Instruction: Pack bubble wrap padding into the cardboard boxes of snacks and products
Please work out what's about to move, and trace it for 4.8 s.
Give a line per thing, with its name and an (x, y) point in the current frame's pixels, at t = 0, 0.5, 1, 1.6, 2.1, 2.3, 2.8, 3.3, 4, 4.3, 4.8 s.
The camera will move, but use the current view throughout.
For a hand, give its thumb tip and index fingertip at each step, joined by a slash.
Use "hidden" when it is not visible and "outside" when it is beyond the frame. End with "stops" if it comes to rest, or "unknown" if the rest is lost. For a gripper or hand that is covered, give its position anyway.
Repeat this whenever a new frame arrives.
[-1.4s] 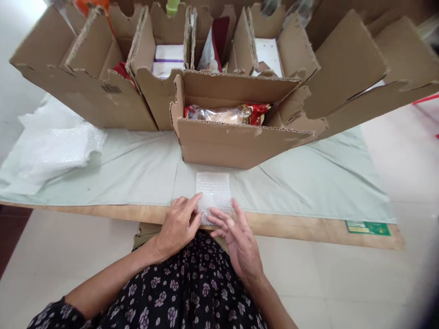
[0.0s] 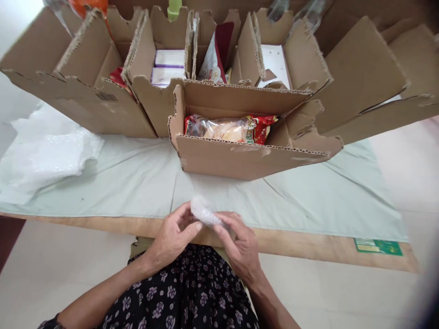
cardboard box with red rice cracker bag: (244, 133) (244, 133) (244, 133) (244, 133) (244, 133) (242, 133) (310, 205) (355, 224) (368, 189) (359, 168) (342, 112)
bubble wrap sheet: (206, 213) (219, 237) (236, 203) (254, 165) (271, 157) (271, 157) (327, 227) hidden hidden hidden hidden
left hand: (201, 221)/(202, 206) (212, 237)/(219, 231) (202, 206)/(210, 199) (200, 207)/(206, 206) (175, 179)/(159, 151) (192, 170)/(177, 142) (232, 221)/(229, 192) (275, 200)/(266, 161) (274, 208)/(281, 172) (272, 206)/(278, 170) (271, 206)/(272, 171)
right hand: (217, 222)/(212, 216) (232, 234)/(224, 231) unknown

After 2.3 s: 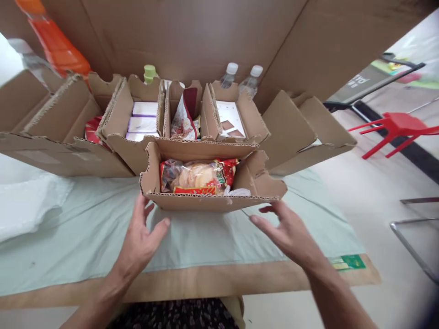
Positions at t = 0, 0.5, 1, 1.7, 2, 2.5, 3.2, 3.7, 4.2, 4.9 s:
cardboard box with red rice cracker bag: (209, 178) (280, 241) (326, 255) (330, 217) (319, 198) (302, 147) (177, 144) stops
cardboard box with white carton: (235, 116) (235, 116) (235, 116) (235, 116) (235, 116) (235, 116) (235, 116) (253, 154) (298, 246) (182, 182)
bubble wrap sheet: (239, 193) (293, 257) hidden hidden hidden hidden hidden hidden hidden hidden
left hand: (167, 213)/(152, 185) (211, 265)/(206, 231) (248, 233)/(235, 196) (250, 239)/(250, 203) (248, 238)/(247, 201) (248, 237)/(244, 201) (247, 237)/(243, 202) (222, 224)/(215, 201) (226, 237)/(220, 197) (150, 218)/(138, 201)
right hand: (250, 212)/(253, 199) (298, 276)/(299, 270) (296, 295)/(310, 272) (279, 239)/(318, 238) (274, 225)/(337, 233) (252, 194)/(295, 183) (262, 176)/(265, 164) (254, 183)/(244, 181) (305, 302)/(319, 273) (244, 219)/(264, 181)

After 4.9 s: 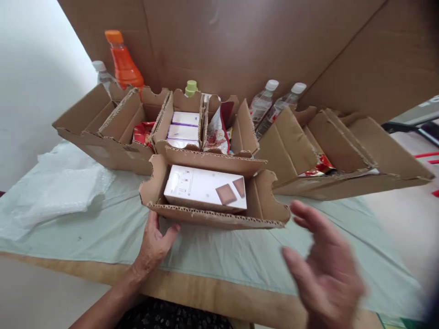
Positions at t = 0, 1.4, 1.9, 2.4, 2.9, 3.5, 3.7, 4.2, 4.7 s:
bubble wrap sheet: hidden (58, 189) (50, 197) (54, 198) (49, 208) (38, 203) (8, 247) outside (210, 274)
left hand: (176, 221)/(166, 203) (80, 213)/(70, 201) (6, 213)/(23, 202) (71, 213)/(73, 210) outside outside/(24, 215) outside (132, 299)/(137, 309) (174, 271)/(181, 245)

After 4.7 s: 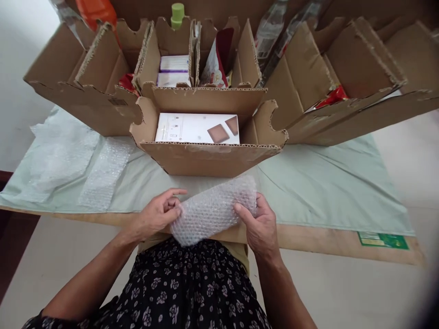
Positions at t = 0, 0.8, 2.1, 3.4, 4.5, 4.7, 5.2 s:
bubble wrap sheet: (214, 210) (222, 204) (204, 206) (202, 202) (307, 117) (270, 131) (248, 133)
left hand: (183, 210)/(187, 193) (187, 210)/(202, 207) (201, 239)/(210, 234) (186, 211)/(185, 201) (200, 208)/(205, 200) (202, 213)/(209, 207) (199, 212)/(208, 208)
right hand: (235, 202)/(238, 197) (247, 213)/(253, 197) (222, 217)/(220, 212) (217, 211)/(211, 209) (302, 113)/(298, 100) (281, 120)/(272, 119) (250, 131)/(247, 129)

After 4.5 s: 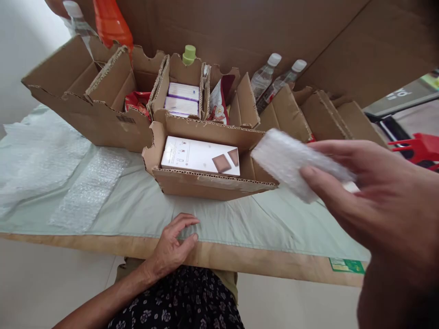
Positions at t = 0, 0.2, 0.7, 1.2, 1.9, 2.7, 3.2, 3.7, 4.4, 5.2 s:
cardboard box with white carton: (209, 160) (209, 160) (209, 160) (206, 163) (252, 184) (298, 181) (283, 129) (278, 125) stops
cardboard box with maroon and white pouch: (230, 99) (230, 99) (230, 99) (230, 99) (230, 99) (230, 99) (230, 99) (230, 99) (230, 109) (236, 164)
bubble wrap sheet: (298, 164) (265, 167) (245, 164) hidden hidden hidden hidden hidden hidden hidden
left hand: (195, 234)/(201, 225) (196, 238)/(205, 232) (194, 238)/(203, 233) (169, 190)/(157, 166) (211, 284)/(240, 249) (237, 273)/(268, 245) (251, 204)/(258, 183) (233, 247)/(242, 235) (231, 237)/(242, 231) (202, 229)/(201, 196)
right hand: (296, 162)/(291, 149) (275, 160)/(266, 157) (247, 163)/(243, 160) (257, 204)/(259, 190) (301, 189)/(285, 171) unknown

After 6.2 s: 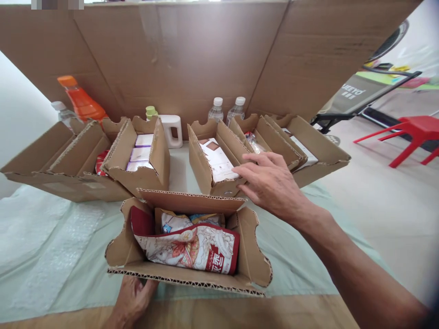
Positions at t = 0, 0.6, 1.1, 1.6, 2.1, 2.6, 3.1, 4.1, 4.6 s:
cardboard box with maroon and white pouch: (189, 245) (210, 236) (197, 234) stops
bubble wrap sheet: (58, 254) (58, 254) (58, 254) (92, 252) (149, 321) (157, 328) (133, 324) (137, 316) (150, 299)
left hand: (155, 269)/(145, 290) (162, 253)/(163, 245) (124, 259)/(116, 233) (58, 289)/(70, 283) outside outside (126, 270)/(133, 270) outside/(107, 319) (107, 290)/(109, 265)

